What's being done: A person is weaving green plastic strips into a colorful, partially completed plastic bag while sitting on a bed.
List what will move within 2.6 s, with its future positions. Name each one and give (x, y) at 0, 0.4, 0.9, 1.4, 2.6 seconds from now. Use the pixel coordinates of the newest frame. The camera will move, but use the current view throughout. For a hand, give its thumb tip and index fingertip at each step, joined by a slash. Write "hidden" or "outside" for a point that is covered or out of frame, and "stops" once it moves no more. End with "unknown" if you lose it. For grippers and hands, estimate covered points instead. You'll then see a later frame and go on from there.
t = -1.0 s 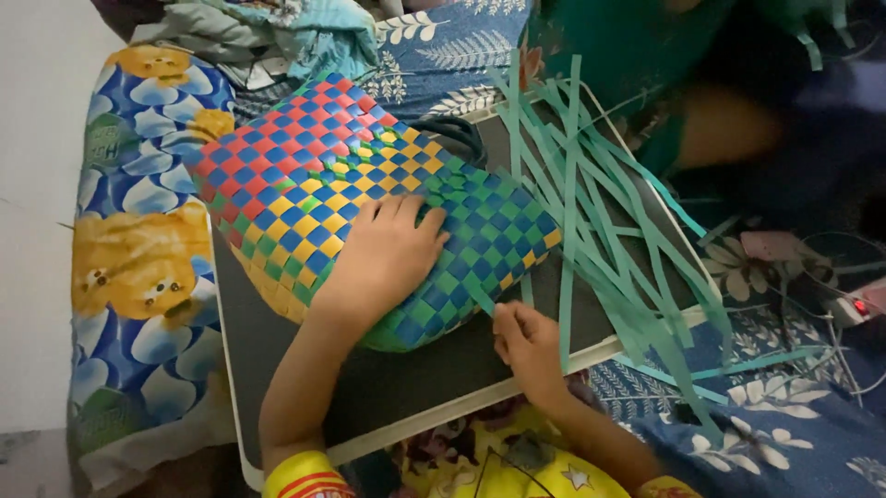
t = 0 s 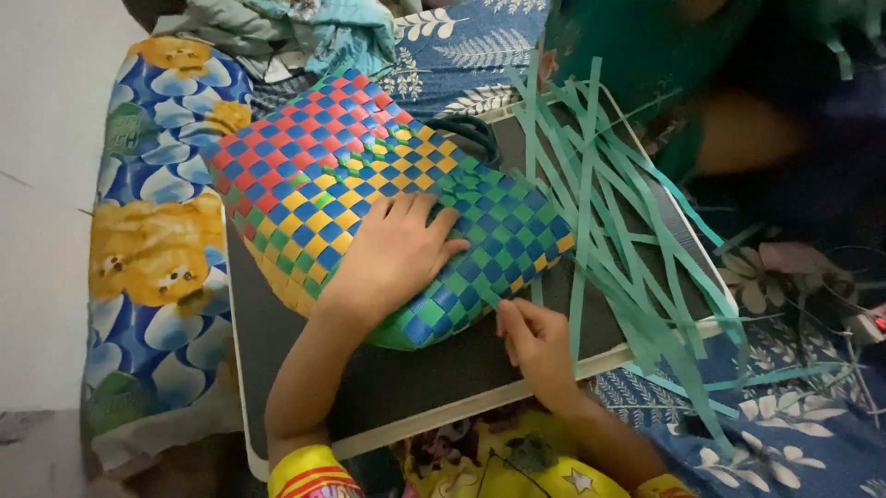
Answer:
colorful woven plastic bag: (388, 208) (383, 207) (385, 204) (378, 214) (357, 243)
green plastic strip: (494, 302) (489, 299) (482, 295) (493, 343) (493, 343)
left hand: (468, 241)/(451, 214) (469, 253)/(452, 213) (461, 246)/(444, 210) (449, 248)/(444, 226) (461, 365)/(457, 313)
right hand: (505, 300)/(499, 340) (494, 306)/(490, 338) (482, 305)/(488, 333) (510, 337)/(513, 333) (516, 446)/(523, 423)

